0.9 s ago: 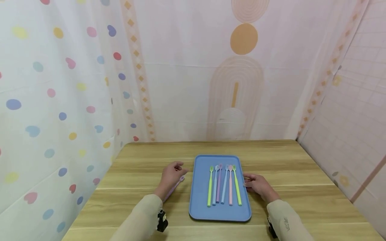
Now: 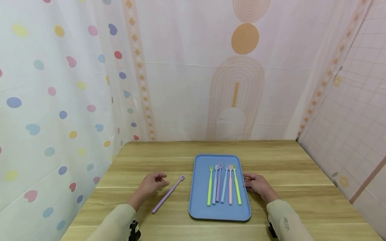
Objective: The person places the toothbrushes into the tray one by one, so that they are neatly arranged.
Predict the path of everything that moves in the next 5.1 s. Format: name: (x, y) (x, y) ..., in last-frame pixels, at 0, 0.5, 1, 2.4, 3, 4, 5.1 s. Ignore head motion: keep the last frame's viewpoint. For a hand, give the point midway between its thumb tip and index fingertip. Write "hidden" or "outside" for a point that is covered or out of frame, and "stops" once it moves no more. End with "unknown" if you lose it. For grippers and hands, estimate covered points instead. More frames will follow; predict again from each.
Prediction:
purple toothbrush: (169, 194) (169, 194) (169, 193) (169, 190) (171, 183) (188, 176) (205, 178)
left hand: (159, 179) (161, 187) (162, 192) (162, 190) (163, 183) (181, 176) (197, 177)

